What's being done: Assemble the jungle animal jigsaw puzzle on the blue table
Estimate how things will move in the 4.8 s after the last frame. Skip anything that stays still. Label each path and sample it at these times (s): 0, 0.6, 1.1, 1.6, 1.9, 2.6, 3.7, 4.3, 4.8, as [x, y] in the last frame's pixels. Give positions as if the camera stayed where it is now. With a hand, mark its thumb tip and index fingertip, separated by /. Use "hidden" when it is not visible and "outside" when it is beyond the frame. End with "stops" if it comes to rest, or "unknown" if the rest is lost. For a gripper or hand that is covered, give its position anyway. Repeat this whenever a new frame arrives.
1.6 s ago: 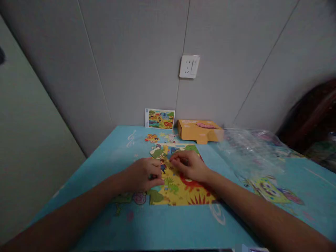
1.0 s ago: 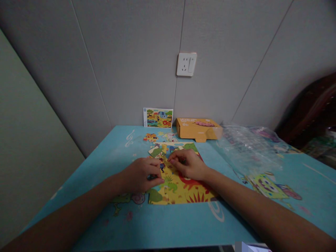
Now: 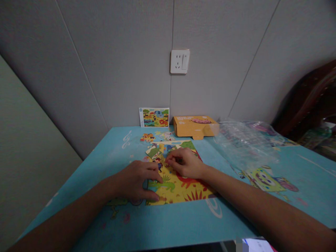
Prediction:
green and cream treetop puzzle piece: [152, 150] [152, 150] [152, 150] [152, 150] [152, 150] [152, 150] [153, 148] [150, 144] [155, 149]
left hand: [158, 201]/[161, 184] [156, 207]/[162, 185] [156, 209]/[161, 186] [155, 202]/[155, 183] [155, 186]/[147, 183] [158, 153]/[149, 146] [153, 153]/[156, 140] [151, 149]/[152, 138] [158, 156]/[159, 144]
right hand: [169, 163]/[168, 166] [168, 164]/[168, 167] [169, 164]/[169, 167] [169, 163]/[169, 168] [169, 163]/[170, 168] [170, 157]/[171, 146] [173, 159]/[169, 148] [179, 154]/[174, 146] [175, 155]/[172, 146]

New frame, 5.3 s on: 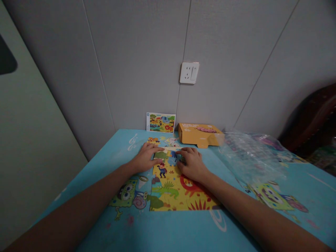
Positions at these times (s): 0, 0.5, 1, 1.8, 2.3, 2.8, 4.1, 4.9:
green and cream treetop puzzle piece: [161, 154] [166, 159] [166, 160] [167, 161] [168, 160] [149, 145] [176, 150] [174, 151]
left hand: [163, 161]/[165, 150] [166, 160]/[171, 156] [165, 159]/[167, 158] [163, 166]/[166, 157] [165, 169]/[167, 157] [146, 147]/[149, 143] [172, 169]/[172, 159] [169, 179]/[178, 177]
right hand: [179, 162]/[176, 153] [175, 163]/[174, 163] [176, 162]/[175, 164] [180, 165]/[180, 152] [179, 161]/[180, 147] [178, 160]/[181, 149] [182, 149]/[180, 148] [181, 159]/[182, 152]

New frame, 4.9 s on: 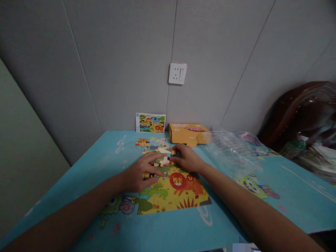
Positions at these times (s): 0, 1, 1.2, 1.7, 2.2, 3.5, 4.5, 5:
dark green bush puzzle piece: hidden hidden hidden hidden hidden [158, 157] [134, 203] [129, 205]
left hand: [159, 179]/[168, 177] [159, 163]/[155, 171] [154, 157]/[149, 166] [156, 160]/[153, 166] [160, 167]/[161, 167] [158, 160]/[156, 157] [136, 195]/[129, 187] [132, 197]/[127, 189]
right hand: [172, 158]/[173, 151] [167, 155]/[165, 157] [166, 167]/[166, 154] [172, 173]/[165, 154] [169, 177]/[163, 157] [170, 158]/[163, 147] [162, 172]/[156, 166] [161, 172]/[156, 168]

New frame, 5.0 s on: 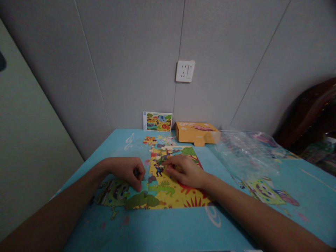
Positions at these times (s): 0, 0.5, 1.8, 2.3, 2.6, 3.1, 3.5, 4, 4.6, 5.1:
left hand: [139, 192]/[134, 185] [141, 194]/[138, 186] [150, 201]/[143, 191] [149, 201]/[141, 190] [150, 196]/[144, 188] [164, 168]/[162, 155] [158, 160]/[160, 153] [157, 160]/[158, 155] [156, 161]/[159, 156] [160, 161]/[162, 156]
right hand: [167, 170]/[162, 166] [167, 171]/[162, 168] [167, 171]/[161, 169] [178, 152]/[175, 153] [180, 154]/[178, 150] [170, 160]/[169, 150] [172, 160]/[172, 146] [177, 161]/[180, 149] [184, 158]/[187, 154] [166, 162]/[171, 162]

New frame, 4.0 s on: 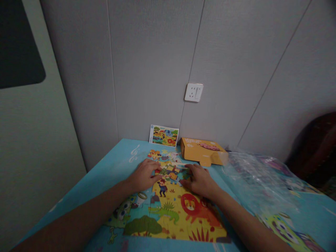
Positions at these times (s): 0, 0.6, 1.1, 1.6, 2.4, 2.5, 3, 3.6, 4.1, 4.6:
blue puzzle piece with red leaves: hidden hidden [168, 177] [154, 172] [145, 191] [145, 190] [154, 176] [167, 188] stops
left hand: [162, 177]/[162, 172] [161, 178]/[163, 172] [165, 179]/[167, 174] [155, 171]/[150, 171] [148, 186]/[140, 186] [149, 185]/[140, 186] [156, 166]/[149, 174] [165, 170]/[163, 176] [159, 166]/[155, 170] [155, 162]/[151, 162]
right hand: [182, 181]/[185, 167] [189, 178]/[192, 174] [172, 182]/[177, 181] [174, 184]/[175, 185] [170, 197]/[171, 202] [169, 193]/[172, 200] [172, 178]/[173, 168] [175, 177]/[176, 164] [177, 174]/[178, 167] [176, 175]/[177, 168]

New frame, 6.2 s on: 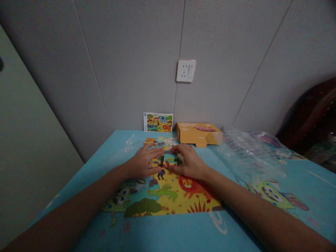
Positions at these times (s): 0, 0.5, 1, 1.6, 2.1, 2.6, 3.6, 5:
partly assembled jungle puzzle: [178, 186] [178, 186] [178, 186] [178, 186] [178, 186] [178, 186] [178, 185] [192, 190]
blue puzzle piece with red leaves: [169, 162] [160, 165] [143, 175] [125, 190] [116, 206] [114, 209] [115, 209] [129, 208]
left hand: [160, 170]/[164, 153] [160, 162]/[164, 152] [144, 172]/[138, 168] [127, 184]/[122, 179] [118, 196]/[110, 195] [120, 200]/[109, 196] [127, 204]/[117, 195] [140, 206]/[127, 200]
right hand: [170, 167]/[172, 153] [164, 172]/[165, 163] [169, 164]/[168, 164] [169, 166]/[168, 166] [168, 166]/[168, 167] [168, 166]/[167, 168] [159, 202]/[151, 186] [173, 166]/[172, 153]

